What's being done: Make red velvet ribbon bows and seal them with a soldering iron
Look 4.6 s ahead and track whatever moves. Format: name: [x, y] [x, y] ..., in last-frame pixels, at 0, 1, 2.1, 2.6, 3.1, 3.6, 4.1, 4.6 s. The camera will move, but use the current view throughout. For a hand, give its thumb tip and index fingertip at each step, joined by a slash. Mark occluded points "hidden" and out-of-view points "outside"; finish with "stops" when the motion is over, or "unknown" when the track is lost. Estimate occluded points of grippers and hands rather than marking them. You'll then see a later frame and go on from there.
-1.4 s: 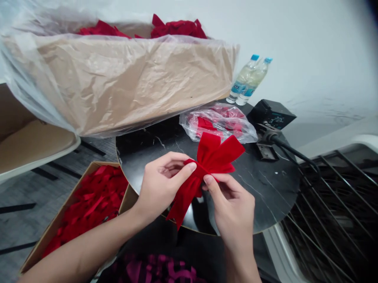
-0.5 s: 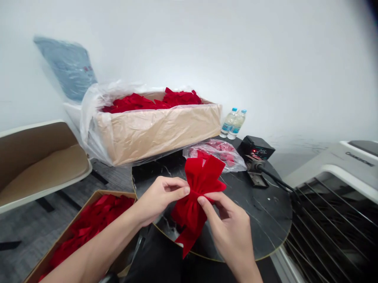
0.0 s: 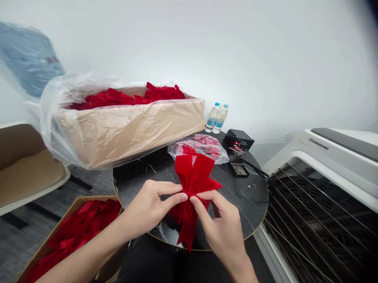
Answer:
red velvet bow: [190, 195] [196, 227] [186, 196] [187, 194] [188, 197] [187, 203] [187, 206] [189, 207]
left hand: [185, 196]/[186, 208] [196, 220]/[196, 225] [186, 191]/[185, 195] [186, 188]/[184, 194] [189, 191]/[184, 195] [189, 198]/[184, 205] [188, 200]/[186, 208] [189, 201]/[190, 205]
right hand: [194, 198]/[194, 202] [216, 250]/[202, 243] unknown

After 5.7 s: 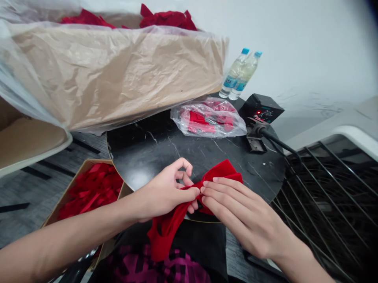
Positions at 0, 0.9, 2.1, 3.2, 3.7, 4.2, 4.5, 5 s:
red velvet bow: [199, 193] [202, 203] [195, 180] [199, 187] [204, 187] [206, 185] [205, 180] [204, 173]
left hand: [203, 192]/[190, 176] [205, 210]/[203, 189] [199, 179]/[194, 166] [199, 194]/[194, 183] [201, 190]/[212, 185] [203, 189]/[215, 183] [202, 186]/[208, 180] [203, 175]/[207, 168]
right hand: [221, 213]/[201, 202] [204, 204]/[208, 207] [226, 199]/[219, 185] [194, 194]/[201, 190] [203, 188]/[204, 187] [204, 186]/[207, 186] [206, 182]/[207, 183] [203, 174]/[206, 175]

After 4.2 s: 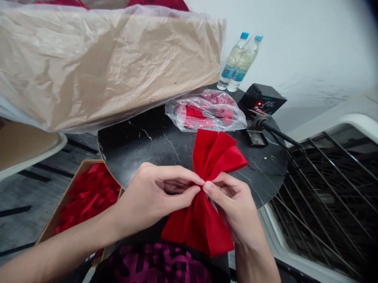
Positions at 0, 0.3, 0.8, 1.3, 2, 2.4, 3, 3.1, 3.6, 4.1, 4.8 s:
red velvet bow: [203, 186] [202, 181] [201, 172] [204, 158] [203, 156] [202, 158] [200, 161] stops
black soldering iron: [273, 130] [273, 130] [273, 130] [273, 130] [295, 130] [285, 142] [243, 148] [241, 148] [236, 148] [231, 140] [228, 140]
left hand: [199, 191]/[212, 185] [199, 189]/[205, 181] [200, 175]/[204, 167] [202, 156]/[202, 152] [201, 155]/[202, 152] [200, 160]/[202, 157] [196, 163]/[200, 160] stops
right hand: [201, 188]/[204, 187] [202, 183]/[205, 183] [200, 174]/[203, 174] [265, 136]/[269, 138] [289, 130]/[296, 126] [291, 145]/[288, 139] [252, 135]/[254, 138] [248, 137]/[247, 140] [242, 137]/[241, 140] [235, 127]/[234, 131] [229, 128]/[231, 134]

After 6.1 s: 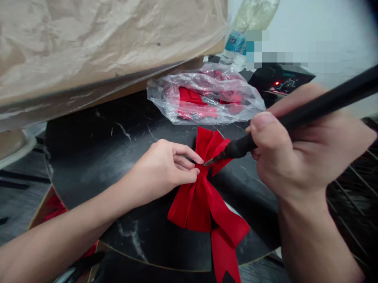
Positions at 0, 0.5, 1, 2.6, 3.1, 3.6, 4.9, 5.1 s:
black soldering iron: [257, 138] [256, 138] [270, 144] [250, 150] [332, 148] outside [331, 113] [328, 111]
left hand: [198, 173]/[203, 166] [198, 174]/[203, 167] [198, 174]/[203, 167] [199, 173]/[203, 166] [199, 172]/[203, 166] [198, 176]/[197, 166] [199, 173]/[196, 165] [197, 175]/[195, 168]
right hand: [255, 115]/[256, 128] [251, 115]/[254, 128] [287, 108]/[276, 124] [251, 121]/[246, 135] unknown

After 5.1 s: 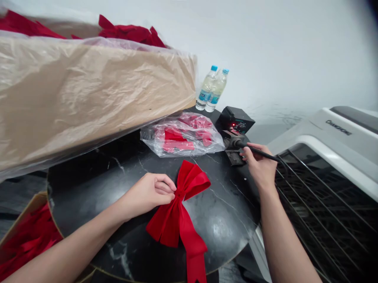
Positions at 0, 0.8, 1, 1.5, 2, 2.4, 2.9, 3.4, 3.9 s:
red velvet bow: [179, 196] [181, 198] [182, 203] [190, 210] [187, 209] [180, 212] [121, 227] [97, 223] [160, 187]
black soldering iron: [256, 151] [247, 150] stops
left hand: [175, 200]/[174, 194] [181, 195]/[181, 193] [182, 200]/[182, 197] [184, 213]/[181, 207] [181, 216]/[176, 206] [177, 234]/[172, 207] [115, 246]/[114, 221] [46, 233]/[64, 203] [86, 37]/[82, 38]
right hand: [244, 148]/[247, 144] [237, 150]/[239, 156] [239, 162]/[238, 170] [193, 213]/[190, 211] [189, 214]/[189, 217] [185, 217]/[185, 220] [178, 210]/[186, 225] [107, 227]/[117, 215] [153, 196]/[155, 192]

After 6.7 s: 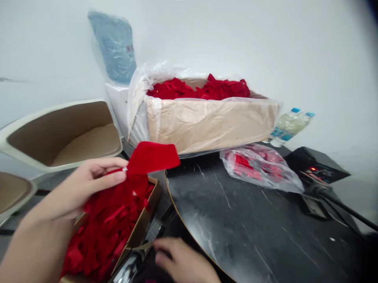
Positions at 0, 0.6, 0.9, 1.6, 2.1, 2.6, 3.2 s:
red velvet bow: [126, 171] [232, 199] [234, 197] stops
short red ribbon strip: hidden hidden hidden [266, 174] [268, 177] [261, 178] [258, 179]
left hand: [126, 177]/[132, 166] [241, 203]/[238, 205] [243, 199]/[239, 195] [269, 182]/[262, 171] [264, 181]/[267, 175] [262, 184]/[261, 166] [262, 181]/[259, 177]
right hand: [167, 230]/[167, 225] [246, 163]/[244, 158] [243, 161]/[243, 156] [282, 170]/[271, 172] [275, 185]/[273, 177] [266, 184]/[273, 180] [268, 182]/[265, 178]

